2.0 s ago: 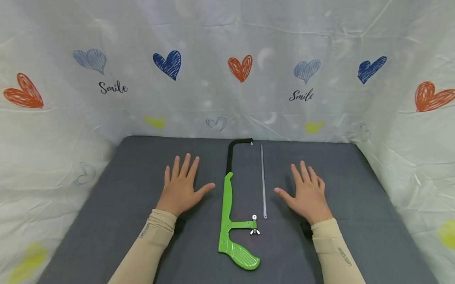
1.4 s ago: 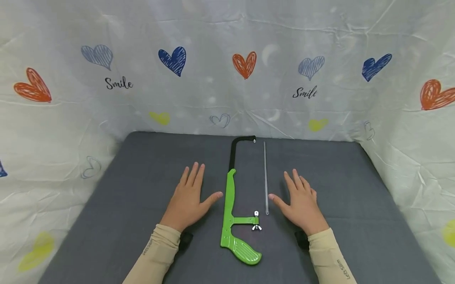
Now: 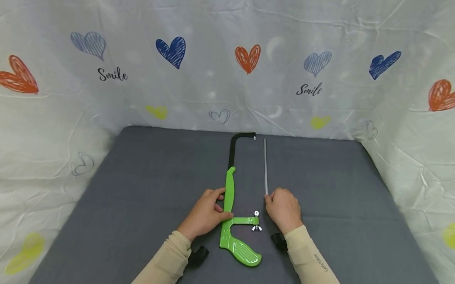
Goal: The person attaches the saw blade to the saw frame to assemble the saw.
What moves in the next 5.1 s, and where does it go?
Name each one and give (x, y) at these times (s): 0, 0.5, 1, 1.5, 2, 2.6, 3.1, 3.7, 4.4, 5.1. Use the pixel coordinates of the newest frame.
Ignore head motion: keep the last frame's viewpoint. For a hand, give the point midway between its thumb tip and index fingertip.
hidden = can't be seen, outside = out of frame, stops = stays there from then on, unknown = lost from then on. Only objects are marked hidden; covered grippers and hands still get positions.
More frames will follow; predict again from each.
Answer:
thin silver saw blade: (266, 175) (266, 176) (266, 177) (264, 176) (265, 175) (260, 174) (260, 175) (257, 173) stops
right hand: (252, 198) (254, 201) (254, 201) (252, 199) (252, 191) (248, 191) (248, 193) (244, 192) (244, 193) (248, 217)

